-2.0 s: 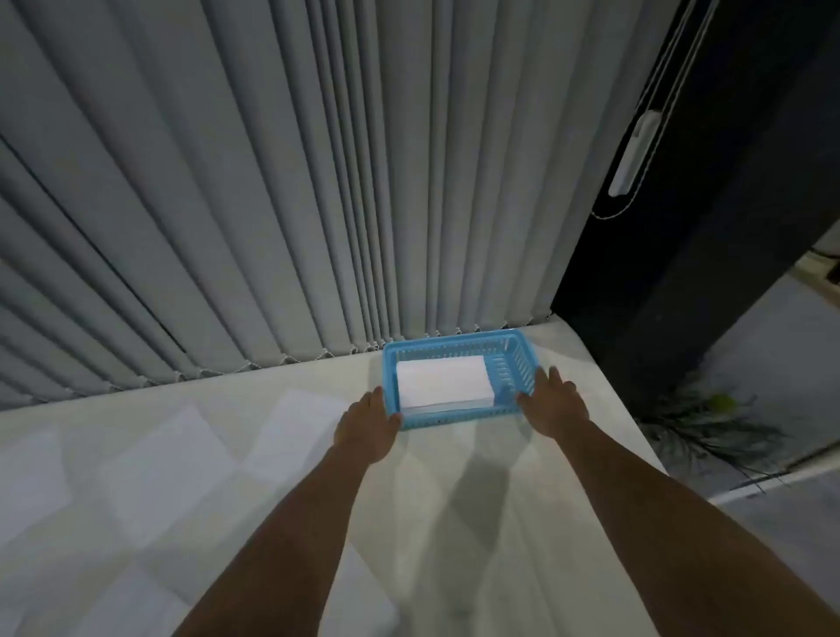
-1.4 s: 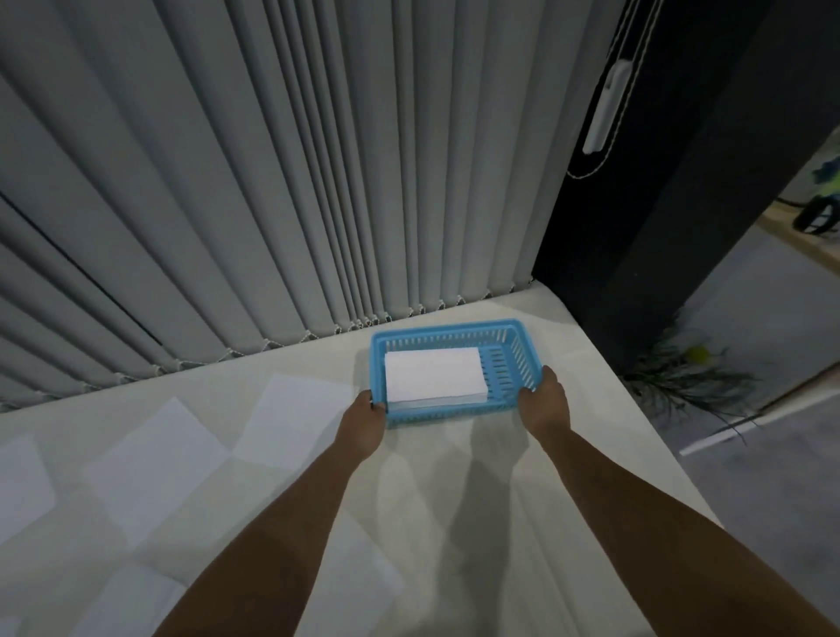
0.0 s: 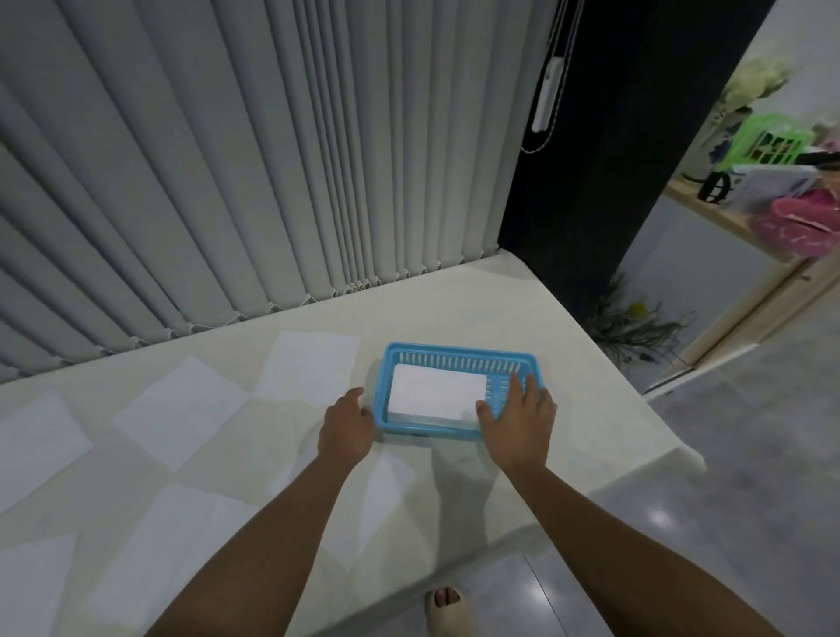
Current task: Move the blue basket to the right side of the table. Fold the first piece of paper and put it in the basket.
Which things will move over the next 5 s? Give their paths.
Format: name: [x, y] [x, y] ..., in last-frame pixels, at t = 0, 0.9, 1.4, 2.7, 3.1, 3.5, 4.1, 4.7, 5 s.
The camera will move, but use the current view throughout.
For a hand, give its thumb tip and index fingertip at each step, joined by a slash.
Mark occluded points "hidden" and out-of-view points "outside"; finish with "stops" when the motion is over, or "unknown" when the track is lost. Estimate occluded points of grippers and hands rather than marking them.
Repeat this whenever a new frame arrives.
white paper sheet: [354, 499] [354, 499] [359, 492] [319, 463] [304, 425] [310, 400] [415, 357] [441, 392] [439, 392]
left hand: [364, 405]/[358, 388] [289, 481]/[280, 470] [304, 492]/[300, 485] [296, 470]/[289, 472] [285, 437]/[285, 438] [271, 398]/[279, 398] [366, 363]/[368, 366] [366, 395]/[383, 382] [368, 396]/[385, 382]
right hand: [486, 399]/[518, 372] [330, 433]/[320, 421] [349, 431]/[355, 436] [362, 460]/[351, 456] [301, 444]/[301, 460] [335, 424]/[343, 440] [452, 368]/[454, 379] [486, 392]/[487, 396] [484, 385]/[481, 394]

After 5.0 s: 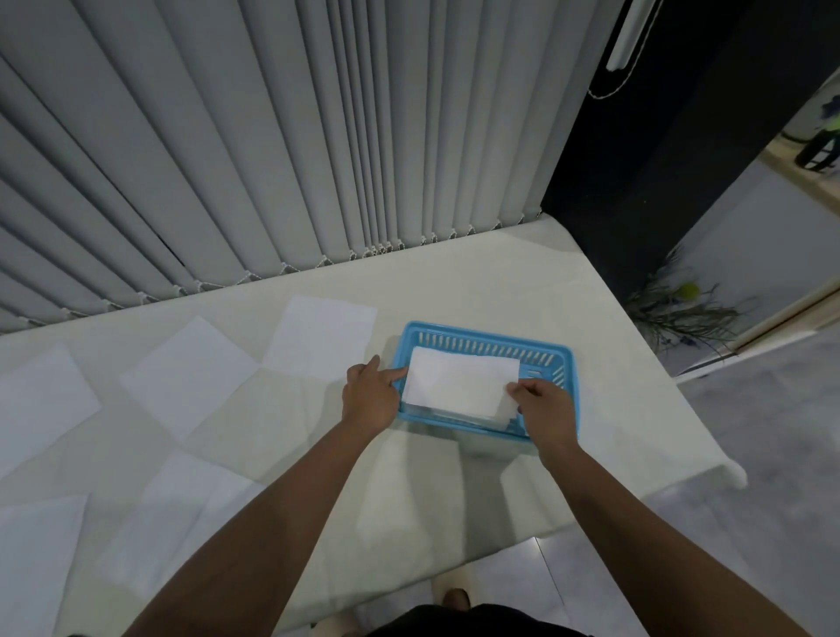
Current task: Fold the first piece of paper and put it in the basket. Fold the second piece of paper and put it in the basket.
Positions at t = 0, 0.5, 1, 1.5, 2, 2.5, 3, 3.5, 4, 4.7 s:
left hand: [383, 381]/[402, 366] [383, 380]/[401, 366] [383, 381]/[402, 367] [383, 382]/[401, 367] [397, 372]/[400, 348] [449, 395]/[436, 350] [446, 402]/[424, 348] [420, 378]/[392, 342] [293, 373]/[274, 357] [279, 340]/[261, 332]
right hand: [513, 383]/[509, 393] [509, 384]/[505, 393] [507, 386]/[505, 393] [507, 386]/[504, 391] [512, 387]/[520, 378] [474, 403]/[492, 365] [479, 409]/[498, 368] [483, 385]/[495, 350] [374, 331]/[368, 313] [309, 304]/[285, 293]

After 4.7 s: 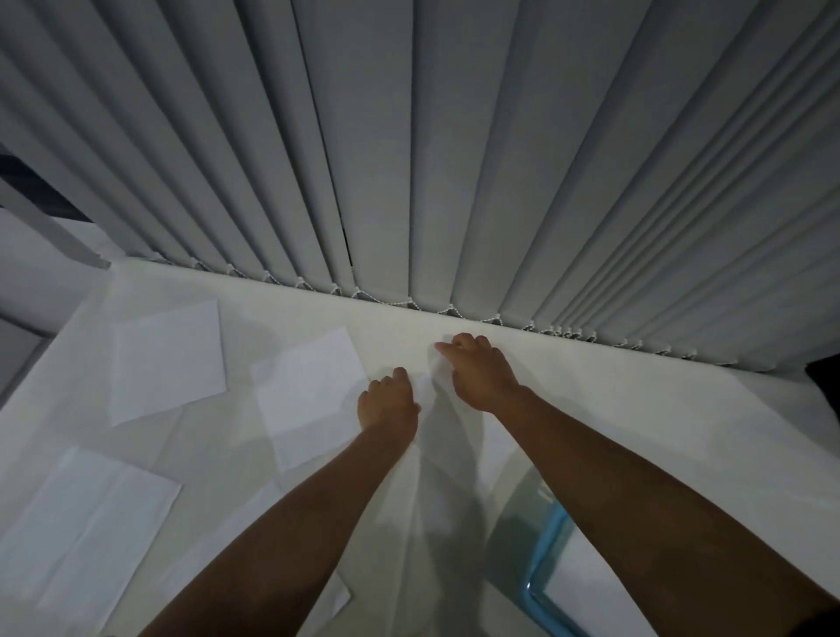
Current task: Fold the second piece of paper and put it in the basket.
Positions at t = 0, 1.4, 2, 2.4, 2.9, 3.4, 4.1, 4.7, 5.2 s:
white paper sheet: [459, 420] [489, 438] [484, 448] [504, 411] [580, 492] [664, 601] [635, 614] stops
left hand: [416, 400]/[399, 379] [467, 426]/[464, 415] [482, 433]/[469, 423] [490, 415]/[485, 407] [551, 475]/[555, 467] [571, 547]/[574, 566] [513, 530]/[539, 504] [513, 528]/[541, 507] [517, 533]/[545, 513]
right hand: [462, 370]/[440, 342] [533, 421]/[512, 405] [537, 422]/[518, 408] [540, 461]/[542, 482] [608, 534]/[624, 564] outside outside outside outside

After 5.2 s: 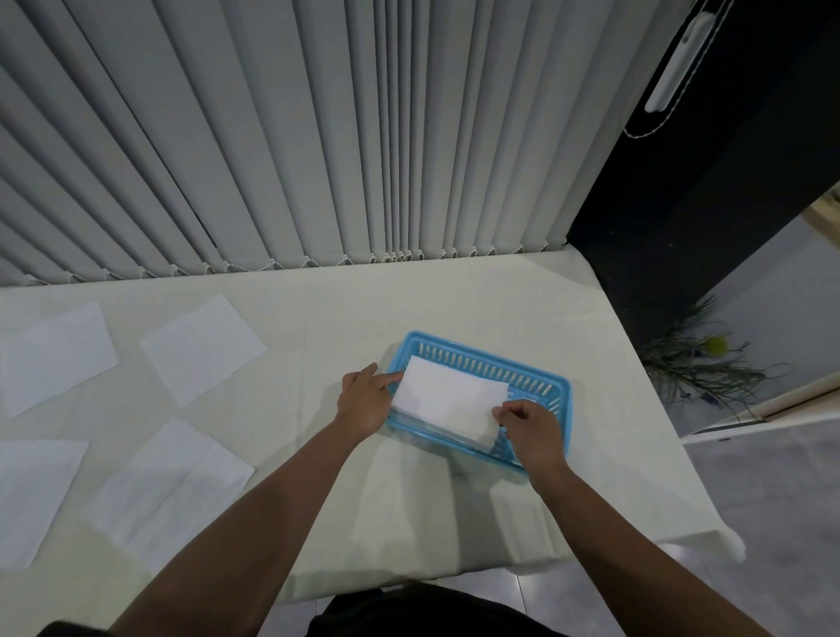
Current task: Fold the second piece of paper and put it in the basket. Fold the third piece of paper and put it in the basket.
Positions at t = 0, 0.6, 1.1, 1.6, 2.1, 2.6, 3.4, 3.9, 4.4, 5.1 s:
blue plastic basket: [476, 405] [476, 405] [476, 405] [476, 405] [471, 403] [372, 392] [316, 388] stops
white paper sheet: [450, 398] [450, 398] [325, 386] stops
white paper sheet: [168, 493] [168, 493] [168, 493] [168, 493] [168, 493] [168, 493] [168, 493] [168, 493] [199, 492] [203, 497]
left hand: [373, 384]/[396, 371] [375, 382]/[396, 367] [423, 382]/[418, 353] [415, 377]/[392, 344] [383, 370]/[395, 377] [270, 370]/[285, 376] [191, 390]/[200, 392] [99, 500]/[85, 485] [104, 501]/[109, 487] [158, 542]/[152, 537]
right hand: [497, 408]/[496, 413] [494, 413]/[498, 419] [466, 411]/[486, 379] [490, 411]/[510, 383] [537, 406]/[543, 411] [435, 376]/[440, 385] [356, 370]/[380, 334] [208, 431]/[189, 415] [172, 434]/[155, 433] [217, 465]/[213, 467]

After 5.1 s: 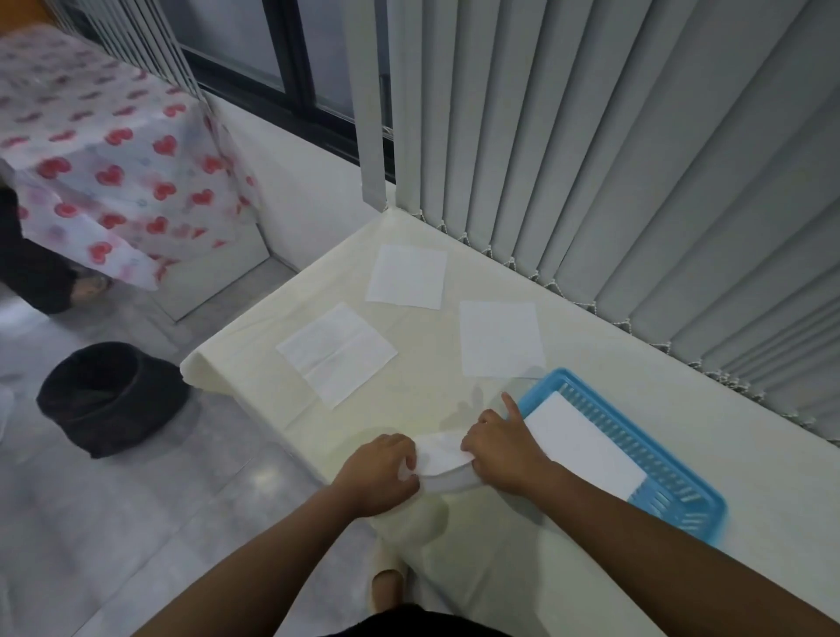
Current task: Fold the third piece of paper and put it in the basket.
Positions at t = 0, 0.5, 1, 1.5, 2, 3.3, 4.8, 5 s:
white paper sheet: [442, 460] [432, 467] [429, 470] [448, 400] [489, 337] [583, 453] [572, 448] [572, 448]
left hand: [416, 475]/[410, 465] [407, 438]/[413, 433] [433, 435]/[424, 439] [432, 387]/[432, 383] [474, 343]/[479, 342] [513, 397]/[534, 397] [509, 410]/[528, 402] [514, 433]/[526, 411]
right hand: [477, 451]/[466, 446] [463, 461]/[454, 433] [467, 462]/[464, 422] [487, 413]/[476, 403] [490, 363]/[493, 368] [644, 505]/[640, 517] [627, 491]/[622, 500] [634, 495]/[626, 503]

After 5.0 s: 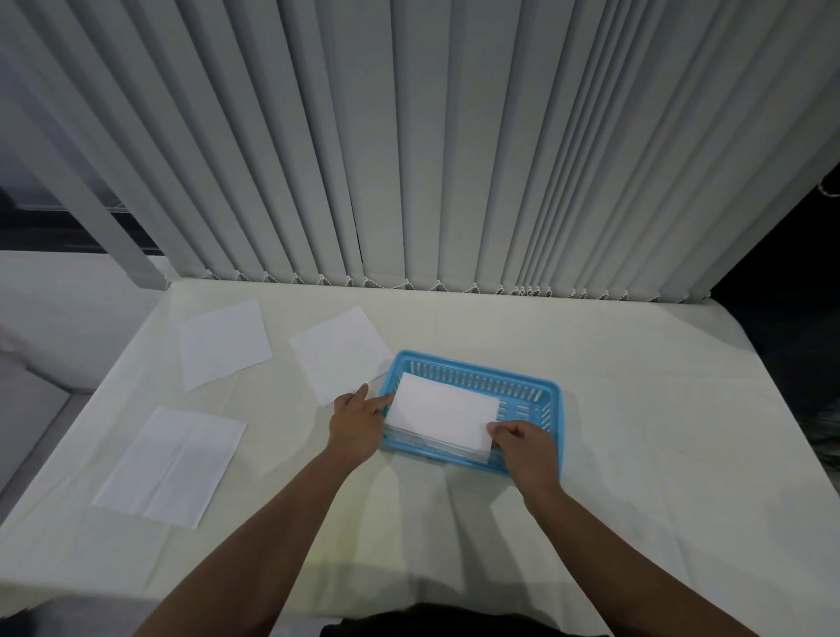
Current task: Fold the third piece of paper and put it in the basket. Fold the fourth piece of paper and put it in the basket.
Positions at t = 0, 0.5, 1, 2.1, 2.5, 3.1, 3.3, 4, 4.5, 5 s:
white paper sheet: [341, 353] [341, 353] [341, 353] [341, 353] [341, 353] [349, 360] [349, 361] [349, 364] [355, 375] [346, 332]
left hand: [386, 432]/[389, 406] [388, 404]/[392, 374] [429, 422]/[417, 375] [343, 365]/[330, 340] [313, 351]/[305, 330] [307, 343]/[308, 325] [304, 338]/[310, 334] [337, 380]/[331, 372] [342, 356]/[334, 349] [334, 337]/[328, 335]
right hand: [493, 423]/[490, 433] [495, 421]/[494, 410] [452, 436]/[469, 393] [428, 354]/[422, 328] [371, 327]/[370, 316] [357, 323]/[347, 304] [351, 322]/[348, 315] [372, 350]/[372, 356] [373, 354]/[373, 344] [377, 337]/[372, 339]

